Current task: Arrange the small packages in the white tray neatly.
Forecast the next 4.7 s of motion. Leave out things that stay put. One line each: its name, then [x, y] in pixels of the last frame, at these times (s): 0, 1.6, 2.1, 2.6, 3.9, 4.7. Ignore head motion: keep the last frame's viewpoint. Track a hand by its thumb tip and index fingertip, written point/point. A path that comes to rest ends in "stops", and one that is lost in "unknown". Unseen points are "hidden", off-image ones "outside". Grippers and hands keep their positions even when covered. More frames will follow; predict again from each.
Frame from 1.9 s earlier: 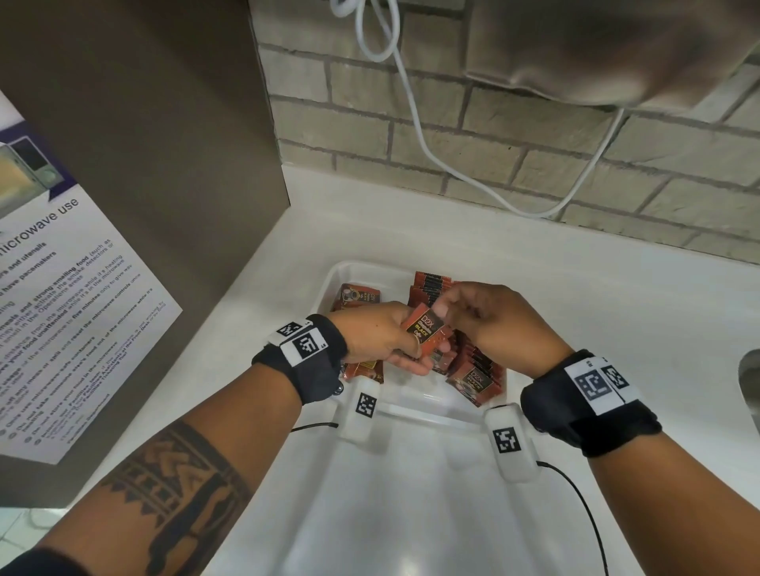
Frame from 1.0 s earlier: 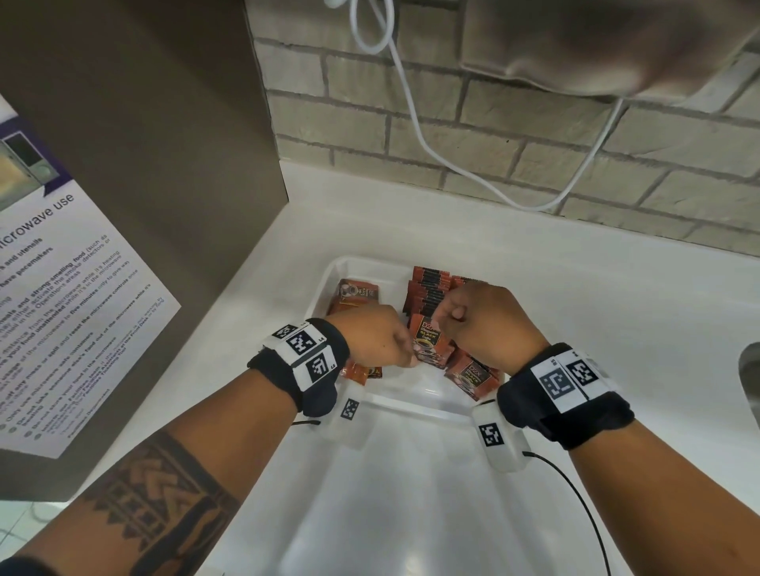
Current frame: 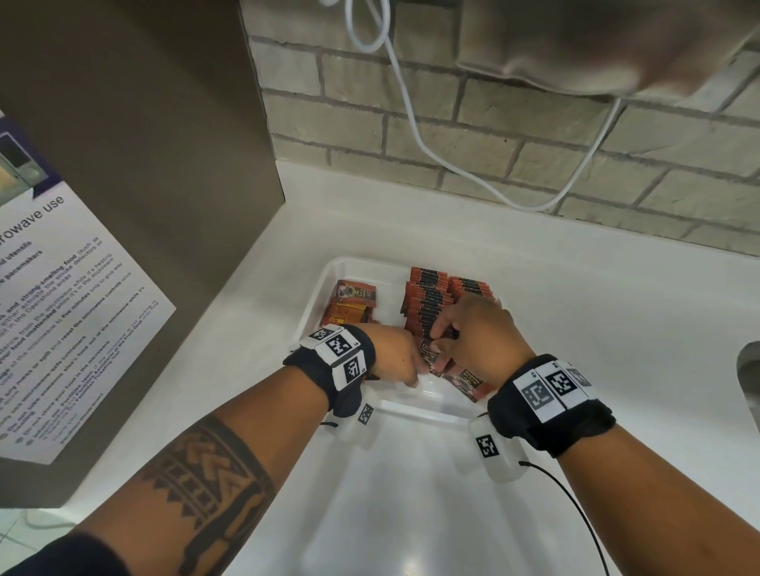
bunch of orange coffee sachets: [350, 303] [332, 308] [322, 306] [313, 304] [342, 243] [327, 248]
left hand: [416, 381]/[416, 373] [313, 310]/[314, 319] [296, 304]/[314, 297] [297, 306]/[314, 297] [346, 260]/[359, 231] [338, 253]/[332, 212]
right hand: [432, 341]/[437, 341] [349, 297]/[362, 299] unknown

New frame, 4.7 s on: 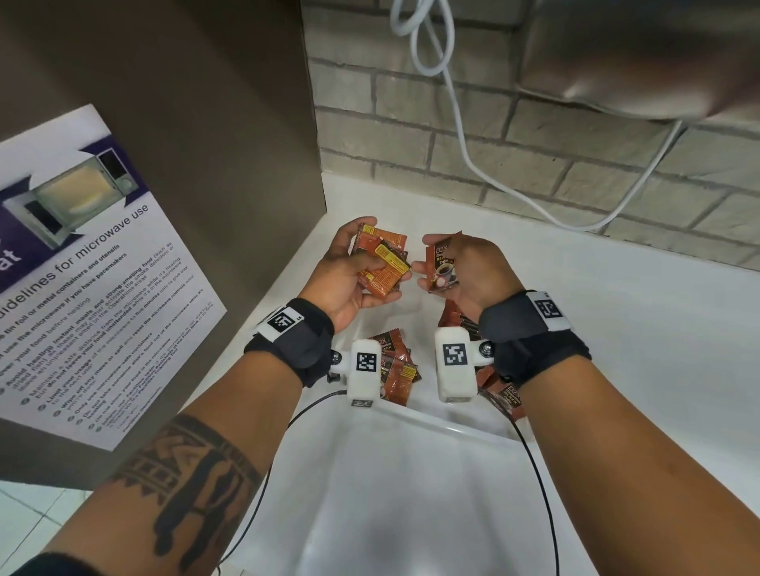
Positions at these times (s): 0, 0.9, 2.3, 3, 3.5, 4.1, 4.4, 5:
bunch of orange coffee sachets: [384, 261] [391, 260] [388, 255] [394, 258] [401, 256] [408, 255] [404, 245] [423, 261]
left hand: [385, 265]/[382, 226] [393, 254]/[380, 235] [383, 243]/[387, 228] [387, 246]/[381, 237] [400, 256]/[384, 227] [429, 284]/[410, 229] [398, 245]/[386, 228] [402, 270]/[392, 246]
right hand: [447, 250]/[426, 241] [418, 273]/[408, 252] [404, 284]/[398, 269] [413, 267]/[400, 258] [408, 257]/[416, 238] [399, 318]/[392, 304] [415, 246]/[411, 263] [421, 253]/[427, 240]

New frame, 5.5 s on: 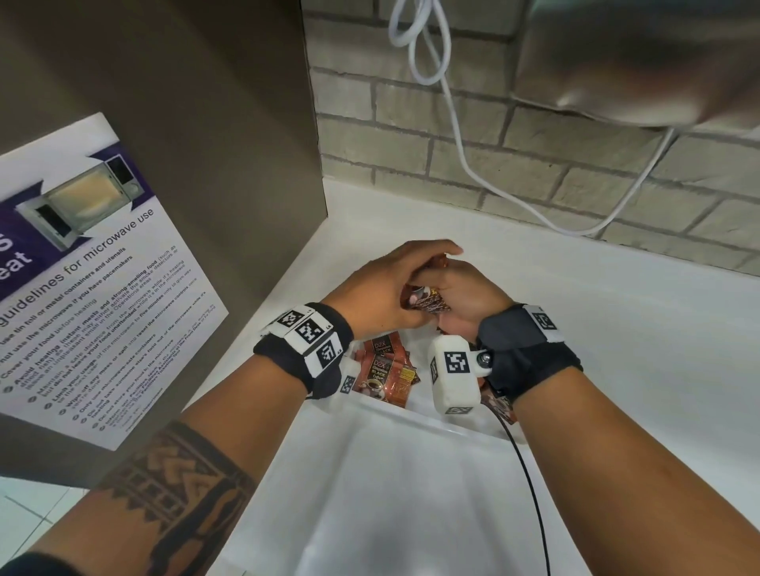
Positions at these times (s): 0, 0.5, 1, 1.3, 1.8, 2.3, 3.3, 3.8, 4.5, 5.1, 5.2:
bunch of orange coffee sachets: [424, 297] [411, 270] [396, 262] [394, 265] [398, 264] [415, 291] [417, 299] [413, 304] [406, 271] [422, 288] [424, 291]
left hand: [430, 320]/[453, 249] [421, 306]/[426, 228] [415, 258]/[425, 241] [423, 280]/[422, 257] [419, 291]/[415, 262] [411, 316]/[407, 315] [422, 324]/[424, 326] [419, 320]/[424, 322] [425, 284]/[422, 275] [413, 300]/[408, 305] [412, 310]/[407, 314]
right hand: [404, 283]/[396, 274] [415, 269]/[417, 270] [420, 262]/[421, 245] [409, 263]/[413, 251] [413, 253]/[414, 249] [429, 276]/[431, 277] [441, 280]/[430, 287] [440, 278]/[432, 274] [419, 270]/[425, 265] [433, 278]/[431, 279] [432, 280]/[432, 279]

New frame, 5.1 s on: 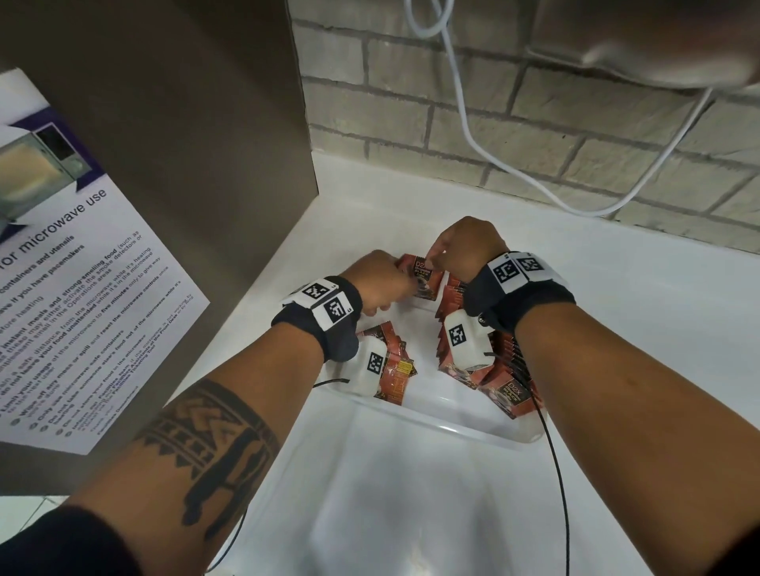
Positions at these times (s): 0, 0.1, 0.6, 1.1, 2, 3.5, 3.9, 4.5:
bunch of orange coffee sachets: [419, 274] [421, 278] [422, 279] [423, 278] [408, 252] [423, 281] [424, 282] [410, 262]
left hand: [409, 288]/[405, 293] [408, 298]/[403, 303] [411, 306]/[406, 309] [409, 309]/[403, 317] [411, 263]/[385, 259] [426, 307]/[401, 318] [410, 307]/[403, 311] [423, 290]/[420, 278]
right hand: [432, 263]/[429, 264] [430, 265]/[431, 264] [437, 272]/[433, 271] [441, 262]/[428, 261] [431, 248]/[433, 249] [444, 271]/[438, 271] [441, 264]/[434, 257] [424, 251]/[423, 249]

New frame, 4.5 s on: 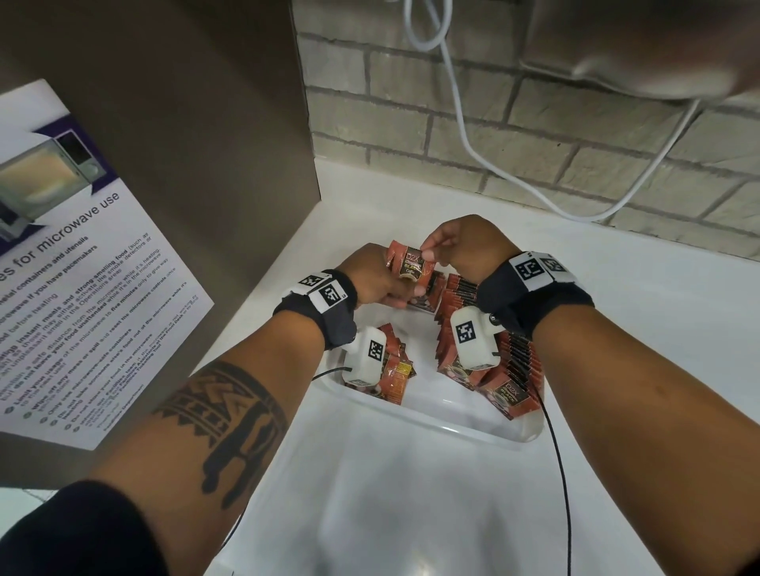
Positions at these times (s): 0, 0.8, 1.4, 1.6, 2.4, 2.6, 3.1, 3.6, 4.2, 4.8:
bunch of orange coffee sachets: [410, 265] [421, 283] [420, 281] [421, 281] [411, 263] [418, 278] [420, 283] [420, 283] [419, 297] [419, 297]
left hand: [422, 292]/[419, 281] [402, 322]/[399, 321] [411, 322]/[404, 323] [412, 323]/[400, 328] [417, 291]/[411, 274] [404, 288]/[378, 274] [411, 310]/[407, 316] [409, 314]/[403, 318] [386, 378]/[390, 330] [377, 382]/[389, 341]
right hand: [423, 254]/[422, 253] [430, 278]/[433, 278] [445, 274]/[433, 280] [443, 269]/[431, 275] [422, 248]/[423, 251] [432, 258]/[425, 265] [435, 277]/[428, 284] [439, 277]/[427, 283] [424, 268]/[414, 275] [424, 278]/[415, 284]

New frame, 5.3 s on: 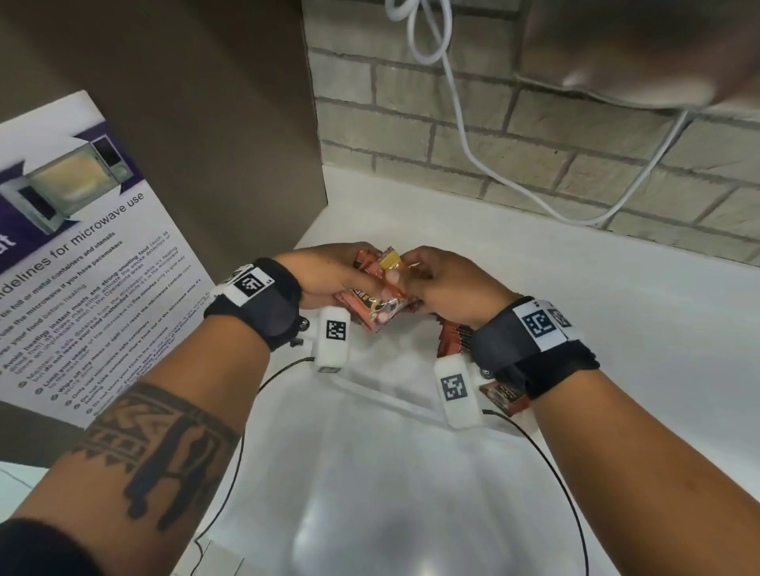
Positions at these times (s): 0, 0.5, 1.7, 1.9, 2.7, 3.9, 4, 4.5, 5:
bunch of orange coffee sachets: [376, 291] [379, 297] [378, 281] [376, 283] [398, 278] [397, 265] [395, 266] [402, 260] [406, 265]
left hand: [389, 302]/[400, 287] [403, 276]/[405, 266] [374, 265]/[380, 267] [369, 244]/[380, 259] [388, 271]/[387, 251] [391, 265]/[388, 236] [400, 265]/[389, 233] [396, 267]/[396, 238] [410, 260]/[401, 232]
right hand: [385, 270]/[395, 266] [381, 282]/[386, 280] [414, 262]/[411, 253] [408, 283]/[396, 267] [400, 282]/[407, 278] [412, 272]/[416, 254] [399, 291]/[396, 273] [421, 244]/[427, 241] [396, 288]/[391, 270]

